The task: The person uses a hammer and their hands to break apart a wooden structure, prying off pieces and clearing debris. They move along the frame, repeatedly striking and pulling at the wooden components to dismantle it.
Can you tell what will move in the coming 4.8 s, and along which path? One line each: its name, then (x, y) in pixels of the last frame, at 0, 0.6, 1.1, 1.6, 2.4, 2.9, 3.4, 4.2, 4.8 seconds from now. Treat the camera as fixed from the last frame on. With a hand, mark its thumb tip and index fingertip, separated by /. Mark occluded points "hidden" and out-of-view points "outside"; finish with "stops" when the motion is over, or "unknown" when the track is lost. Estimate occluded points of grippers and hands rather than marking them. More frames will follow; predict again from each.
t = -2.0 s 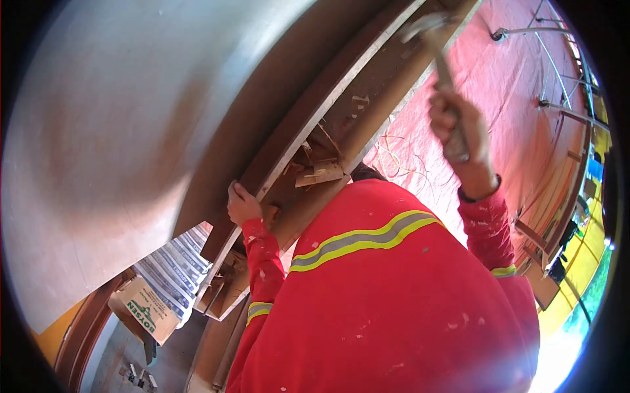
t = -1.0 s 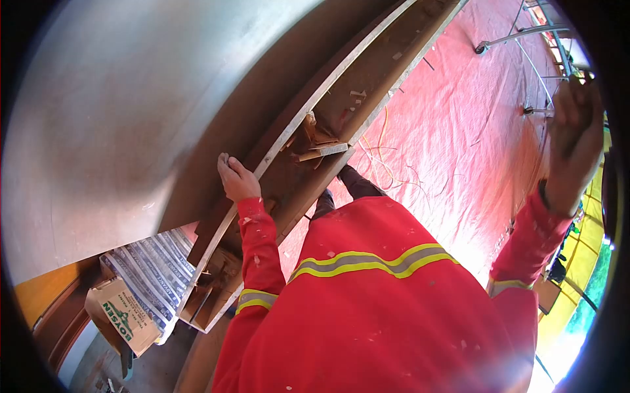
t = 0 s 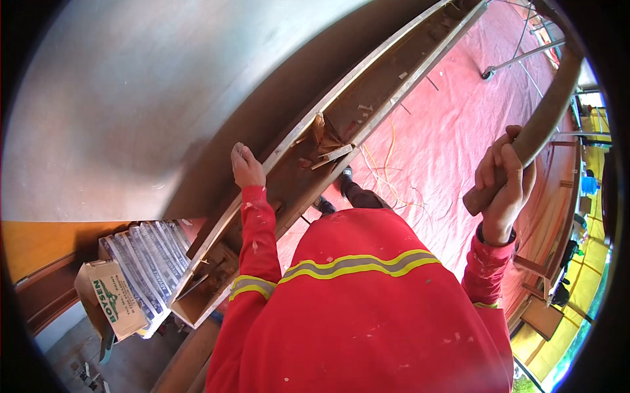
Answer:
claw hammer with wooden handle: (547, 113) (347, 184) (415, 176) (459, 148) (458, 114) (346, 158) (531, 59) (419, 98) (420, 54)
right hand: (514, 143)/(507, 126) (369, 217)/(373, 216) (393, 210)/(394, 208) (404, 183)/(409, 195) (432, 151)/(431, 160) (372, 162)/(362, 173) (502, 61)/(493, 57) (431, 108)/(417, 108) (418, 64)/(416, 68)

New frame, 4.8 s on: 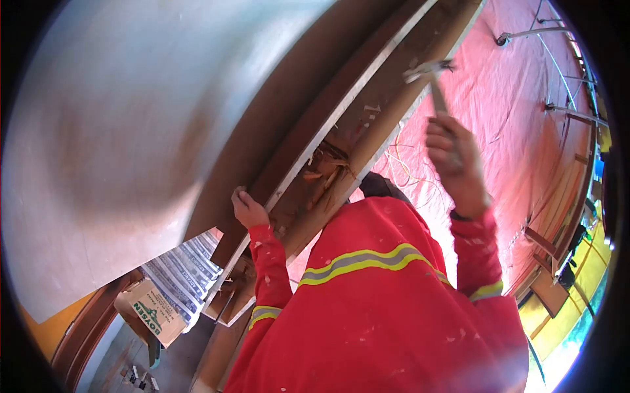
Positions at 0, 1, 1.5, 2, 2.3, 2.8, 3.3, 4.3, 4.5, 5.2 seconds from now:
claw hammer with wooden handle: (439, 103) (558, 57) (422, 81) (370, 131) (447, 73) (343, 175) (478, 58) (365, 128) (309, 208) (318, 184)
right hand: (435, 119)/(431, 125) (554, 60)/(545, 52) (432, 83)/(432, 82) (368, 147)/(362, 148) (467, 90)/(464, 92) (358, 148)/(356, 150) (442, 76)/(433, 85) (351, 146)/(346, 156) (319, 201)/(319, 208) (324, 177)/(320, 187)

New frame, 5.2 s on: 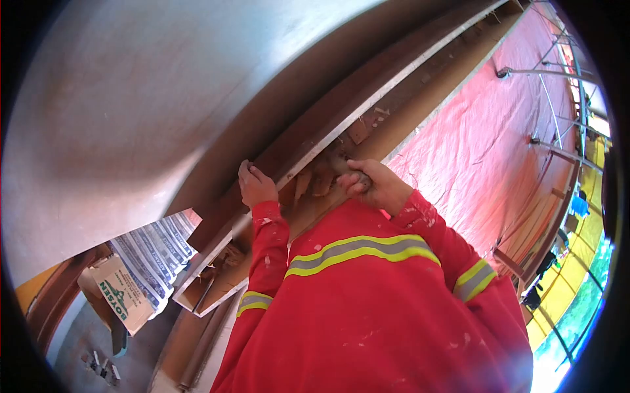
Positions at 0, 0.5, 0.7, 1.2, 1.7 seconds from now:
claw hammer with wooden handle: (344, 167) (456, 136) (484, 160) (359, 228) (376, 247)
left hand: (252, 167)/(246, 161) (251, 167)/(244, 162) (251, 168)/(245, 162) (254, 222)/(247, 217) (259, 297)/(249, 304)
right hand: (350, 161)/(345, 170) (456, 156)/(445, 152) (450, 201)/(445, 185) (353, 244)/(359, 248) (373, 263)/(377, 261)

